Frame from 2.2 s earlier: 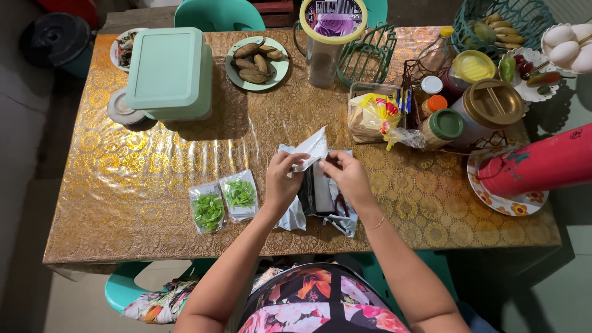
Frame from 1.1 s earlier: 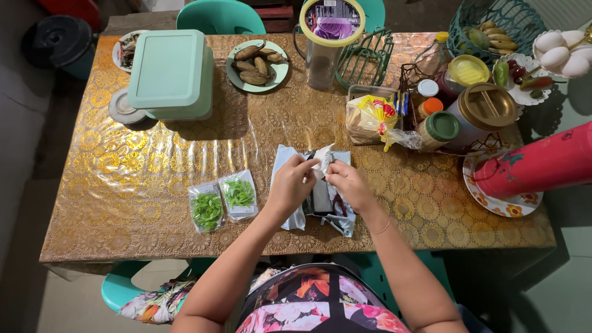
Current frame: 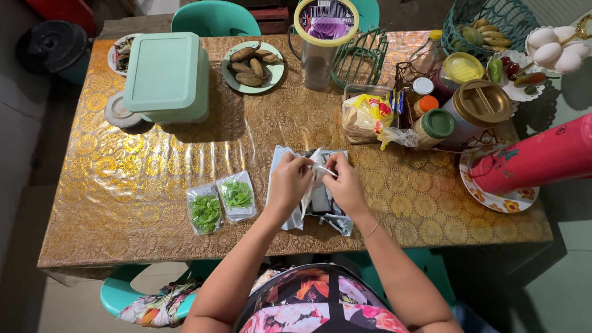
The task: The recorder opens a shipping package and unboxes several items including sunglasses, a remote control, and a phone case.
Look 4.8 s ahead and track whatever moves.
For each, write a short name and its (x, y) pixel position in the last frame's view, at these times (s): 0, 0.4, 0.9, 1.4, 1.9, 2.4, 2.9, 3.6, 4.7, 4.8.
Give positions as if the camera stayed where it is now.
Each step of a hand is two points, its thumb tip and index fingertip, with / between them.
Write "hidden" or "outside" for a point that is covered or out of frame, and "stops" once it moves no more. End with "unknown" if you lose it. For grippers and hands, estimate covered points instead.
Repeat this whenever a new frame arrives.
small white pouch: (314, 172) (315, 168) (316, 169) (310, 172) (317, 184) (314, 181) (317, 184) (313, 182) stops
brown sunglasses: hidden hidden hidden hidden hidden (318, 165) (331, 156) (341, 164) (314, 153) (310, 150)
clear plastic sleeve: hidden hidden hidden hidden hidden (318, 163) (332, 154) (342, 163) (313, 149) (310, 148)
left hand: (310, 169)/(310, 163) (302, 158)/(301, 157) (317, 166)/(316, 154) (300, 157)/(300, 154) (318, 169)/(316, 159) (311, 162)/(311, 159) (304, 166)/(312, 163) (303, 169)/(303, 160) (308, 162)/(312, 162) (305, 159)/(308, 161)
right hand: (327, 174)/(329, 168) (332, 169)/(336, 160) (322, 168)/(323, 154) (336, 162)/(335, 157) (330, 160)/(333, 156) (318, 173)/(327, 165) (342, 149)/(343, 144) (354, 141)/(356, 140) (326, 164)/(321, 153) (321, 174)/(316, 159)

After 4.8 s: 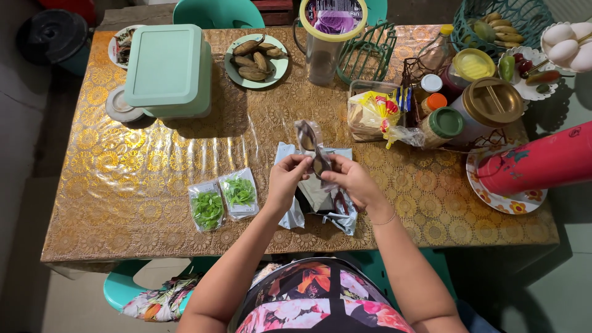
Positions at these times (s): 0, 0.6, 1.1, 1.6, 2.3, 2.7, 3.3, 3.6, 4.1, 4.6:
brown sunglasses: (314, 151) (298, 146) (293, 146) (314, 164) (318, 166) (317, 168) (315, 169) (316, 173) (326, 157) (354, 148)
clear plastic sleeve: (314, 148) (299, 147) (295, 146) (319, 166) (321, 165) (325, 165) (326, 162) (326, 165) (322, 155) (261, 156)
left hand: (308, 160)/(311, 161) (294, 154)/(294, 157) (290, 155)/(292, 156) (313, 167)/(305, 163) (315, 163)/(316, 163) (314, 163)/(311, 149) (313, 173)/(311, 168) (313, 170)/(314, 166) (291, 157)/(293, 149) (241, 147)/(235, 146)
right hand: (324, 175)/(319, 160) (327, 171)/(326, 159) (332, 164)/(331, 161) (333, 160)/(331, 162) (328, 166)/(334, 166) (336, 158)/(337, 153) (345, 161)/(341, 152) (344, 166)/(339, 158) (361, 155)/(358, 147) (383, 150)/(380, 146)

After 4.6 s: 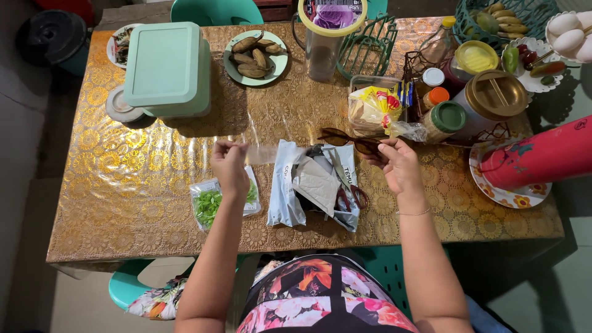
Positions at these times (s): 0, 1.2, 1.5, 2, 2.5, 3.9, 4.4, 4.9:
brown sunglasses: (354, 144) (325, 160) (324, 169) (316, 178) (316, 164) (320, 159) (320, 161) (313, 163)
clear plastic sleeve: (261, 154) (292, 200) (291, 202) (294, 205) (286, 189) stops
left hand: (240, 145)/(234, 145) (320, 165)/(315, 158) (312, 172)/(317, 155) (300, 169)/(310, 156) (270, 156)/(276, 142) (293, 156)/(298, 146) (293, 155)/(298, 156) (293, 158)/(293, 136)
right hand: (383, 146)/(381, 142) (350, 154)/(343, 145) (350, 160)/(348, 154) (348, 179)/(344, 175) (361, 169)/(359, 164) (351, 153)/(351, 145) (353, 156)/(353, 139) (342, 170)/(331, 163)

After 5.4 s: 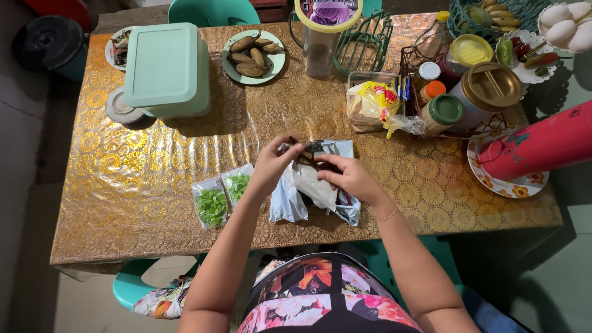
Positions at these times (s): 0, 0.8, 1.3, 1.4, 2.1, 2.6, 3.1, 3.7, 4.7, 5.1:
brown sunglasses: (313, 157) (337, 144) (330, 146) (331, 146) (342, 144) (341, 144) (338, 145) (332, 157) stops
clear plastic sleeve: (310, 183) (300, 161) (304, 167) (305, 167) (314, 162) (319, 163) (318, 163) (315, 152) (304, 133) (309, 136)
left hand: (300, 147)/(298, 138) (279, 146)/(258, 124) (326, 186)/(318, 147) (326, 186)/(319, 147) (324, 177)/(323, 140) (338, 177)/(319, 147) (320, 159)/(315, 155) (309, 151)/(309, 142) (323, 155)/(318, 148) (317, 153)/(316, 136)
right hand: (320, 175)/(314, 161) (328, 161)/(329, 159) (323, 162)/(325, 161) (323, 162)/(325, 160) (330, 162)/(334, 153) (330, 158)/(331, 155) (326, 161)/(330, 160) (329, 167)/(332, 153) (328, 165)/(332, 167) (329, 161)/(336, 150)

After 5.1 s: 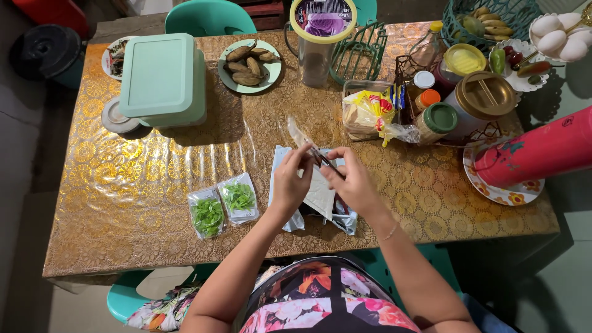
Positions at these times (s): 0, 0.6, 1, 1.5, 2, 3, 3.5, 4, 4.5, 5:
small white pouch: (319, 193) (319, 193) (319, 193) (319, 182) (336, 180) (255, 145) stops
brown sunglasses: (324, 162) (342, 166) (354, 167) (382, 188) (377, 192) stops
clear plastic sleeve: (303, 143) (346, 165) (360, 165) (386, 184) (378, 188) stops
left hand: (312, 160)/(311, 144) (331, 168)/(324, 143) (337, 162)/(335, 145) (321, 207)/(339, 189) (318, 189)/(324, 181) (286, 171)/(279, 160) (295, 203)/(287, 187) (297, 197)/(281, 175) stops
right hand: (323, 169)/(331, 157) (361, 147)/(341, 148) (339, 178)/(342, 160) (384, 169)/(388, 157) (362, 170)/(364, 152) (306, 201)/(320, 173) (318, 204)/(309, 177) (317, 215)/(301, 199) (303, 230)/(297, 221) (309, 239)/(295, 228)

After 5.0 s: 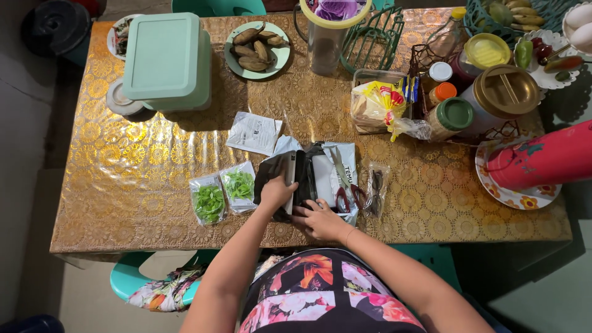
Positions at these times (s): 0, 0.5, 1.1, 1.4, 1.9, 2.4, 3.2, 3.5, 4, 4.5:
pale blue shipping mailer: (308, 179) (309, 186) (299, 193) stops
long white box: (290, 173) (308, 176) (273, 169) (281, 166) (301, 157) (287, 133) (279, 124) (279, 124) (282, 123) (305, 141)
red-handled scissors: (346, 185) (346, 185) (346, 185) (346, 185) (346, 185) (343, 187) (349, 185) (349, 185) (349, 183) (332, 192)
left hand: (297, 185)/(282, 161) (314, 160)/(296, 163) (259, 150)/(284, 168) (258, 151)/(293, 159) (302, 171)/(306, 157) (298, 149)/(295, 140) (288, 134)/(283, 125) (288, 133)/(284, 123) (293, 136)/(288, 126) (294, 149)/(292, 133)
right hand: (304, 231)/(291, 219) (296, 225)/(291, 211) (333, 160)/(323, 149) (328, 148)/(326, 133) (340, 144)/(338, 138) (347, 193)/(357, 180) (356, 187)/(362, 186) (345, 199)/(360, 186) (347, 195)/(361, 189) (325, 145)/(322, 119)

